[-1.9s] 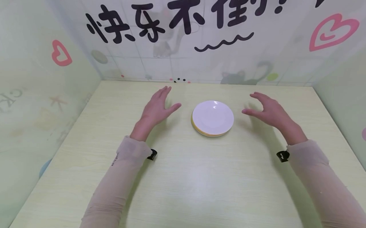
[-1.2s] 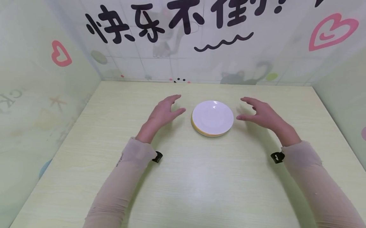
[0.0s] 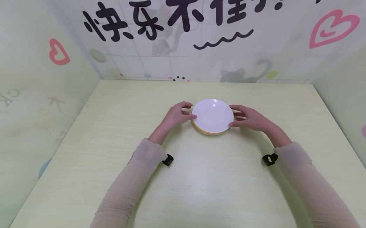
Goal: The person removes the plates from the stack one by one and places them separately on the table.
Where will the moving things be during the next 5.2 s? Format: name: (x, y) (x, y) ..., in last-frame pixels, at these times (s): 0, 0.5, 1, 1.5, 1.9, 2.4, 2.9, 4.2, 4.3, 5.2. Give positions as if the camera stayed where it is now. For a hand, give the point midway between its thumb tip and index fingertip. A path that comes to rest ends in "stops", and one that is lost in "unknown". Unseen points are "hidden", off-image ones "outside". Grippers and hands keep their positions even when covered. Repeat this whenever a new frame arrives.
white plate: (213, 116) (213, 116) (212, 116) (211, 116) (211, 116) (210, 115) (209, 115) (201, 103) (200, 101) (192, 90)
left hand: (190, 111) (190, 113) (190, 113) (189, 113) (188, 112) (187, 110) (187, 109) (178, 99) (177, 97) (170, 91)

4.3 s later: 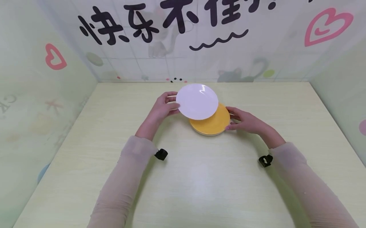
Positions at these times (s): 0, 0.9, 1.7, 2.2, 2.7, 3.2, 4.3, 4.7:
white plate: (197, 101) (189, 91) (183, 90) stops
left hand: (174, 99) (167, 93) (163, 94) (163, 95) (162, 95) (161, 97) (164, 101) (167, 102)

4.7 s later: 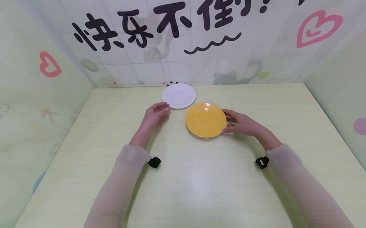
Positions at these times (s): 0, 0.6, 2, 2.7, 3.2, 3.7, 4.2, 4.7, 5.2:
orange plate: (206, 120) (206, 120) (206, 120) (206, 119) (206, 118) (205, 118) (199, 114) (190, 108) (183, 105)
left hand: (163, 106) (169, 109) (180, 114) (180, 113) (182, 112) (183, 113) (176, 110) (168, 106) (160, 104)

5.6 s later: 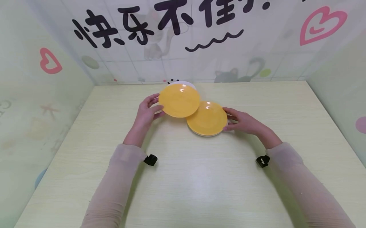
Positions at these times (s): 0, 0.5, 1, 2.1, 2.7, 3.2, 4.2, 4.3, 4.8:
orange plate: (180, 101) (172, 97) (159, 94) (145, 96) stops
left hand: (157, 100) (149, 99) (136, 99) (127, 103) (125, 102) (124, 102) (144, 106) (152, 107) (177, 114)

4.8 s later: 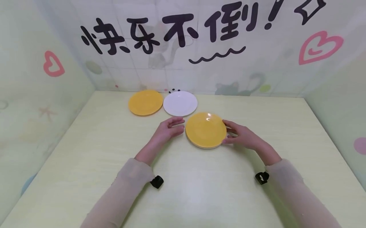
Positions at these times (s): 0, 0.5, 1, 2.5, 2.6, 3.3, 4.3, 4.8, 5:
orange plate: (206, 130) (206, 130) (207, 129) (205, 129) (205, 128) (187, 114) (142, 97) (118, 96) (111, 99)
left hand: (178, 123) (180, 123) (181, 123) (184, 121) (182, 120) (164, 111) (120, 100) (99, 105) (94, 108)

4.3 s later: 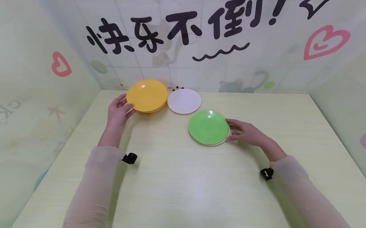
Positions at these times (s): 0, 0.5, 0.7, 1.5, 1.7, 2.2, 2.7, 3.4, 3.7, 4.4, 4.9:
orange plate: (147, 95) (123, 95) (116, 97) (115, 102) stops
green plate: (209, 127) (209, 127) (209, 127) (209, 127) (209, 127) (209, 127) (209, 127) (208, 129) (207, 130) (169, 124) (168, 129)
left hand: (125, 99) (105, 104) (100, 107) (100, 110) (98, 110) (93, 107) (122, 107) (184, 126) (184, 126) (147, 119) (146, 124)

